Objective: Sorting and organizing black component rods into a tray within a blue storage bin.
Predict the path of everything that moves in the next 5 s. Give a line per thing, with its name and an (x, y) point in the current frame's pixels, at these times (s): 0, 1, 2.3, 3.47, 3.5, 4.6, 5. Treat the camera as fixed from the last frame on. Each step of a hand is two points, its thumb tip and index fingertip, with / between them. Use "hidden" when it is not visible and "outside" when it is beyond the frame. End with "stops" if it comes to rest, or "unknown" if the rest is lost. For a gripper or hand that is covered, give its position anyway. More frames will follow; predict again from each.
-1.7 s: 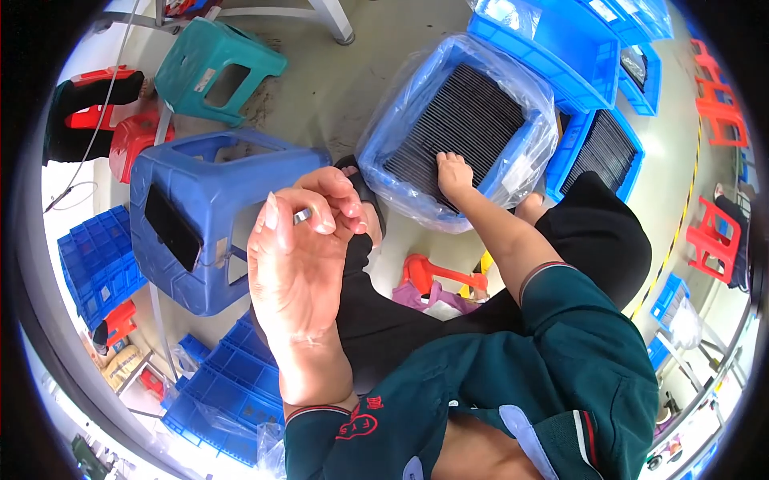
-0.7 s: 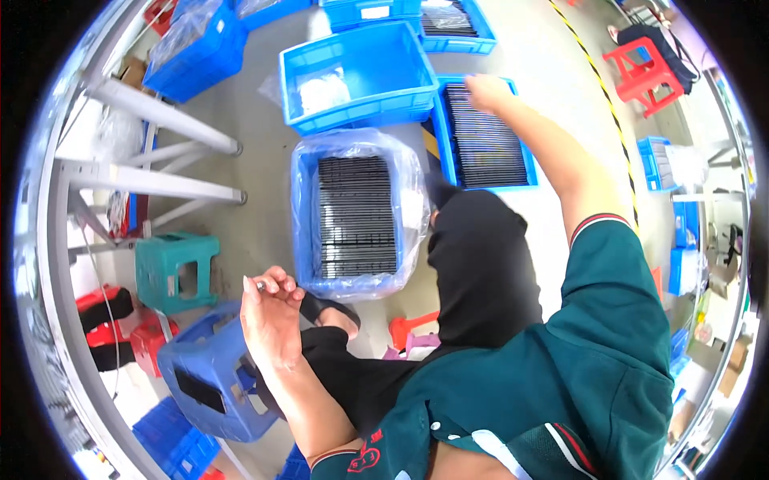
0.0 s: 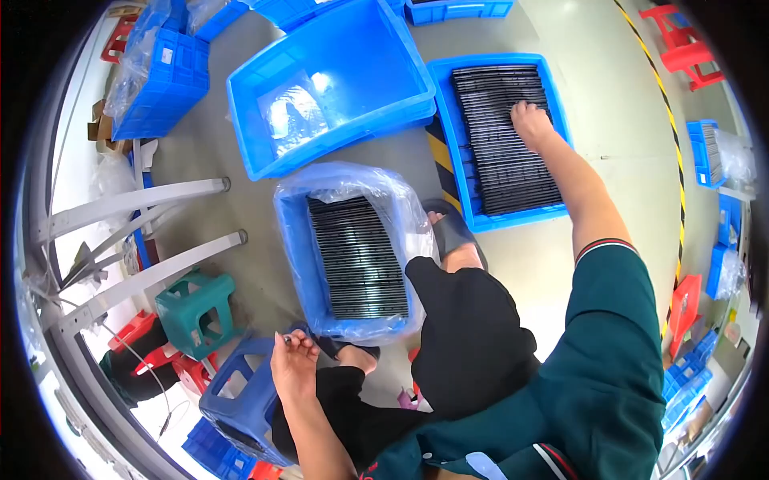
bunch of thin black rods: hidden (501, 145) (272, 395) (218, 290) (216, 284) (284, 391) (285, 387)
small metal ring gauge: (287, 338) (281, 347) (223, 407) hidden hidden hidden hidden
left hand: (275, 335)/(293, 343) (270, 343)/(287, 353) (217, 411)/(229, 404) (310, 415)/(331, 412) (306, 416)/(327, 412) (220, 400)/(231, 394) (225, 394)/(237, 388)
right hand: (524, 124)/(521, 111) (516, 164)/(526, 157) (290, 408)/(296, 401) (209, 315)/(232, 313) (203, 303)/(227, 303) (293, 401)/(298, 387) (291, 397)/(304, 386)

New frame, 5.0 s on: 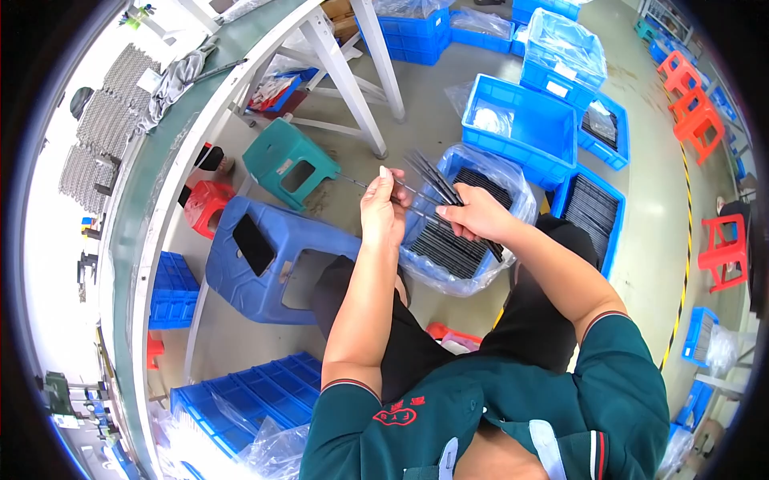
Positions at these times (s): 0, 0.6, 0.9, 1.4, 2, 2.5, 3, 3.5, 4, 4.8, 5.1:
bunch of thin black rods: (449, 198) (454, 194) (466, 157) (519, 123) (446, 168) (449, 194) (448, 172) (522, 121) (440, 203) (420, 212) (439, 219)
left hand: (382, 169)/(398, 175) (425, 179)/(439, 190) (427, 181)/(438, 197) (447, 210)/(455, 228) (410, 184)/(423, 199) (386, 171)/(404, 176) (421, 178)/(431, 192) (455, 220)/(459, 239) (440, 199)/(449, 216) (388, 171)/(405, 177) (423, 179)/(435, 191)
right hand: (442, 209)/(455, 212) (437, 194)/(442, 204) (450, 165)/(453, 174) (499, 116)/(503, 132) (444, 179)/(453, 187) (446, 203)/(456, 207) (446, 175)/(450, 179) (503, 113)/(509, 125) (434, 181)/(447, 191) (442, 209)/(453, 210) (436, 191)/(445, 202)

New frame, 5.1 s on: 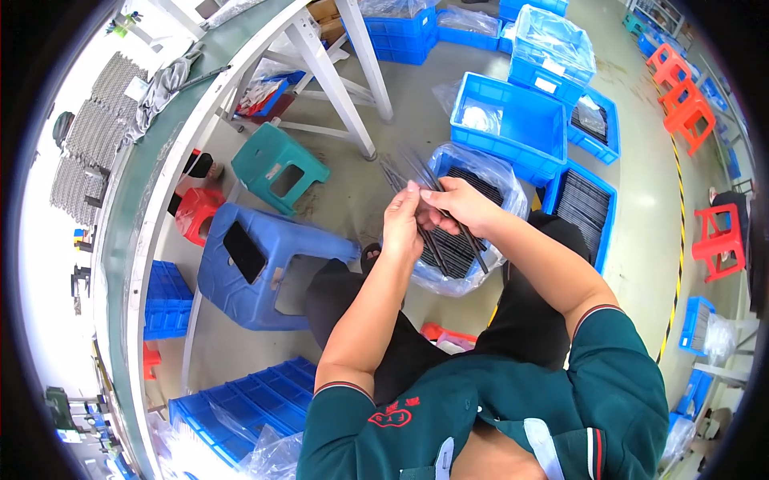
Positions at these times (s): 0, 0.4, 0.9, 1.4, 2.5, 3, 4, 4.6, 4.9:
bunch of thin black rods: (427, 222) (431, 236) (426, 237) (404, 220) (410, 218) (439, 243) (440, 237) (457, 249) (441, 216)
small metal ring gauge: hidden hidden (432, 214) hidden hidden (455, 222) hidden hidden hidden
left hand: (408, 182)/(421, 194) (428, 194)/(436, 212) (426, 204)/(438, 223) (389, 185)/(406, 196) (395, 179)/(408, 192) (452, 212)/(454, 233) (439, 192)/(444, 214) (459, 199)/(460, 223) (435, 178)/(443, 205)
right hand: (422, 195)/(432, 205) (423, 178)/(428, 189) (445, 149)/(454, 164) (431, 180)/(434, 186) (427, 184)/(438, 192) (482, 113)/(485, 125) (473, 109)/(465, 119) (537, 98)/(530, 106) (506, 91)/(501, 104)

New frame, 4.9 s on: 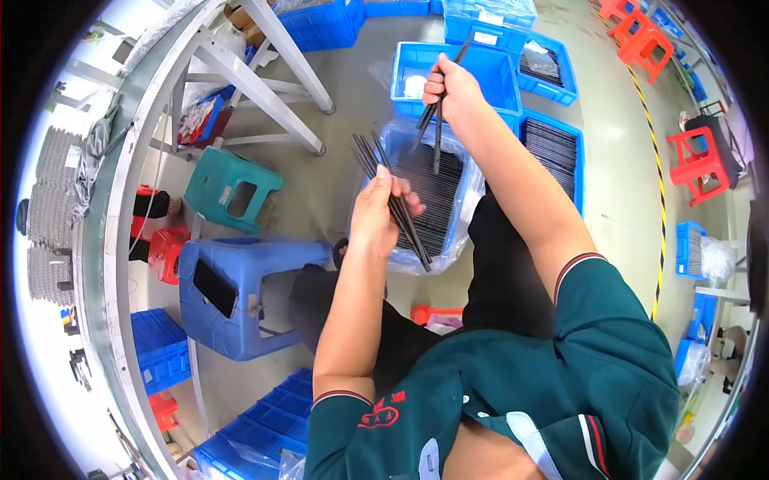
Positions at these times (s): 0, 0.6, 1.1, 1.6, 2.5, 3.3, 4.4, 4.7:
bunch of thin black rods: (395, 204) (392, 224) (343, 213) (343, 215) (338, 210) (332, 205) (404, 229) (393, 216)
small metal ring gauge: hidden hidden hidden (323, 189) (322, 180) (315, 181) (412, 206) (386, 191)
left hand: (377, 167)/(393, 193) (366, 177)/(387, 195) (307, 181)/(331, 178) (307, 180)/(331, 179) (308, 177)/(330, 179) (300, 181)/(322, 174) (400, 198)/(412, 215) (374, 185)/(394, 200)
right hand: (439, 53)/(436, 69) (363, 164)/(376, 165) (380, 178)/(377, 188) (393, 193)/(392, 190) (381, 203)/(382, 210) (378, 204)/(379, 213) (434, 57)/(437, 74) (378, 144)/(394, 158)

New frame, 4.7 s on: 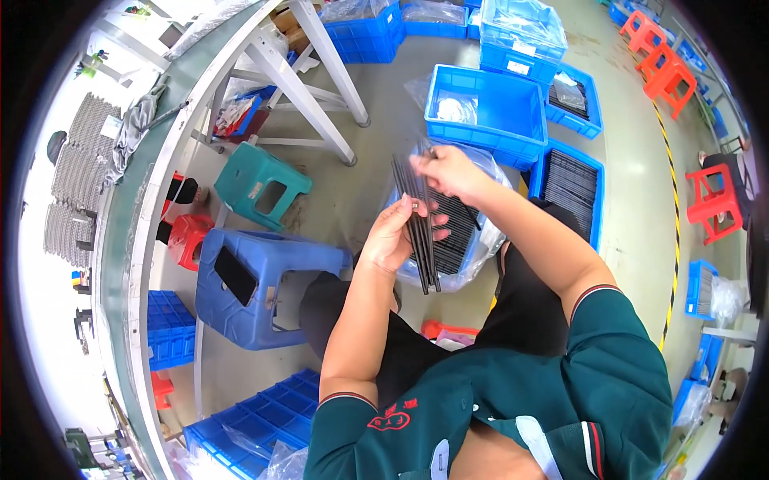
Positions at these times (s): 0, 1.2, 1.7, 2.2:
bunch of thin black rods: (418, 228) (386, 219) (382, 220) (422, 235)
left hand: (404, 197)/(421, 213) (373, 183)/(390, 188) (365, 184)/(381, 193) (424, 201)/(433, 220)
right hand: (411, 160)/(425, 174) (402, 203)/(391, 178) (396, 211)/(399, 222) (410, 137)/(416, 148)

